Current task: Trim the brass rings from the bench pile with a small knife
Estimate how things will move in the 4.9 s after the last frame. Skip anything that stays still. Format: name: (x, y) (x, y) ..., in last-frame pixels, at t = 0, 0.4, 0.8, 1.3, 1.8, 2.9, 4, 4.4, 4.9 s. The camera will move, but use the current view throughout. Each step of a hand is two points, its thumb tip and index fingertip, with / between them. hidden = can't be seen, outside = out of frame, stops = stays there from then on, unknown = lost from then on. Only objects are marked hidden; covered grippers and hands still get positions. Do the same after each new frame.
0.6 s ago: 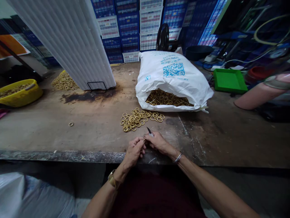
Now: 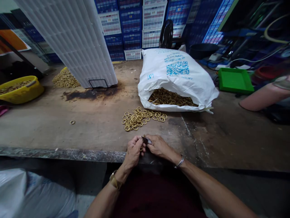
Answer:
small knife: (146, 140) (147, 140) (150, 133) (161, 117) (157, 125) (157, 127) (152, 131) (151, 131) (149, 138)
brass ring: hidden hidden hidden hidden (151, 131) (147, 142) (144, 138) stops
left hand: (143, 138)/(144, 141) (143, 138)/(144, 142) (145, 141)/(146, 145) (140, 138)/(141, 140) (137, 135)/(137, 139) (145, 133)/(147, 136) (145, 139)/(145, 139) stops
right hand: (148, 144)/(146, 145) (149, 143)/(147, 145) (153, 136)/(150, 136) (161, 118)/(162, 116) (154, 127)/(152, 123) (151, 132)/(150, 125) (145, 134)/(146, 135) (145, 134)/(145, 136) (148, 140)/(146, 142)

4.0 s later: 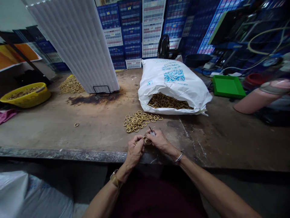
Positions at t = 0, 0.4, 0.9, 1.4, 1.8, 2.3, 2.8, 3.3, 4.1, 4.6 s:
small knife: (152, 131) (151, 131) (149, 139) (152, 134) (157, 133) (155, 133) (154, 138) (150, 140) (154, 137) (155, 134)
left hand: (145, 138)/(145, 140) (145, 137)/(145, 140) (143, 136)/(143, 140) (146, 146)/(147, 150) (139, 174)/(136, 180) (143, 168)/(144, 170) unknown
right hand: (145, 134)/(146, 136) (145, 134)/(146, 137) (148, 140)/(147, 143) (153, 137)/(150, 137) (154, 135)/(154, 137) (153, 136)/(154, 138) (153, 140)/(152, 140) (153, 142)/(151, 140) (148, 138)/(150, 142) (150, 137)/(150, 140)

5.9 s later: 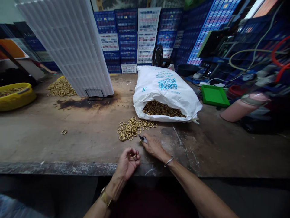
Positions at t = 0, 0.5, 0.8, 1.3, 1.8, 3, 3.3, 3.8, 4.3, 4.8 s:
small knife: (143, 139) (147, 144) (146, 145) (146, 145) (142, 146) (148, 135) (147, 137) (146, 140) (143, 142) (140, 148)
brass ring: (142, 142) (139, 147) (140, 149) (140, 149) (140, 149) hidden hidden hidden hidden hidden
brass ring: hidden hidden hidden hidden hidden (139, 140) (138, 142) (137, 144) (137, 145) (136, 146)
left hand: (133, 147)/(134, 151) (139, 147)/(139, 150) (140, 148)/(141, 151) (140, 150)/(140, 151) (140, 149)/(140, 154) (139, 144)/(137, 144) (136, 142)/(134, 142) (136, 144)/(137, 146) stops
right hand: (143, 142)/(142, 140) (141, 145)/(142, 146) (141, 146)/(142, 147) (145, 148)/(142, 148) (145, 149)/(142, 148) (141, 140)/(142, 139) (140, 142)/(141, 141) (140, 142)/(139, 139) (138, 143)/(138, 145) (142, 150)/(140, 152)

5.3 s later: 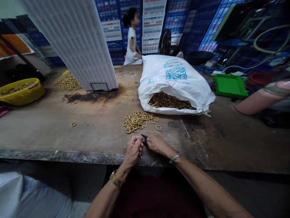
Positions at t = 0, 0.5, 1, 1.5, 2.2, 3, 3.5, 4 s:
small knife: (145, 137) (148, 134) (149, 136) (149, 136) (150, 134) (150, 133) (162, 124) (157, 127)
right hand: (149, 139)/(147, 139) (142, 137)/(143, 142) (144, 137)/(145, 140) (144, 138)/(145, 141) (144, 137)/(145, 139) (144, 137)/(145, 141) (160, 126)/(160, 123) (156, 131)/(155, 130)

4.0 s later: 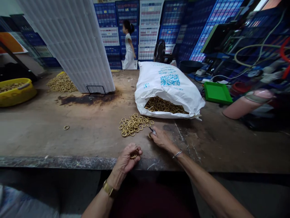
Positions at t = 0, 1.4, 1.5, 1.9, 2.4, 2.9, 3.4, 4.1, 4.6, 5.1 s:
small knife: (153, 131) (145, 137) (145, 137) (142, 146) (142, 147) (149, 131) (149, 125) (147, 136) (147, 138) (144, 138)
brass ring: (150, 136) (139, 144) (139, 144) (138, 144) (138, 143) (140, 147) hidden hidden hidden hidden
handful of brass rings: (134, 156) hidden hidden hidden hidden (135, 162) (132, 158) hidden hidden hidden
brass ring: hidden hidden hidden hidden hidden hidden (147, 127) (143, 147) (140, 145) (139, 145)
left hand: (137, 146)/(134, 147) (140, 145)/(140, 147) (141, 145)/(140, 148) (138, 144)/(138, 147) (139, 144)/(138, 148) (138, 147)/(139, 153) (136, 150)/(135, 148) (141, 148)/(141, 143) (139, 147)/(141, 147) (140, 146)/(140, 149)
right hand: (152, 134)/(151, 134) (139, 142)/(140, 144) (140, 141)/(140, 144) (143, 149)/(142, 152) (143, 149)/(142, 152) (150, 133)/(148, 133) (148, 127)/(148, 124) (142, 145)/(143, 144) (141, 141)/(142, 145) (139, 142)/(141, 145)

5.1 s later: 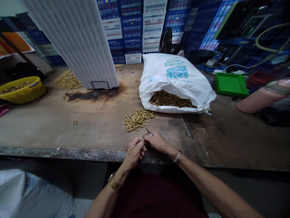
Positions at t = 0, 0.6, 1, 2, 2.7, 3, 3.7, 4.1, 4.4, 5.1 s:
small knife: (149, 133) (146, 140) (146, 139) (155, 128) (151, 133) (150, 133) (147, 142) (146, 141) (145, 139) (150, 117)
brass ring: hidden hidden hidden (151, 131) (145, 138) (144, 139) (143, 138) (142, 138) (142, 139) hidden
right hand: (144, 136)/(145, 139) (147, 143)/(146, 145) (148, 141)/(145, 142) (154, 130)/(153, 130) (145, 136)/(146, 140) (144, 136)/(145, 138) (148, 144)/(145, 146) (147, 143)/(145, 146) (147, 141)/(146, 143) (151, 119)/(149, 117)

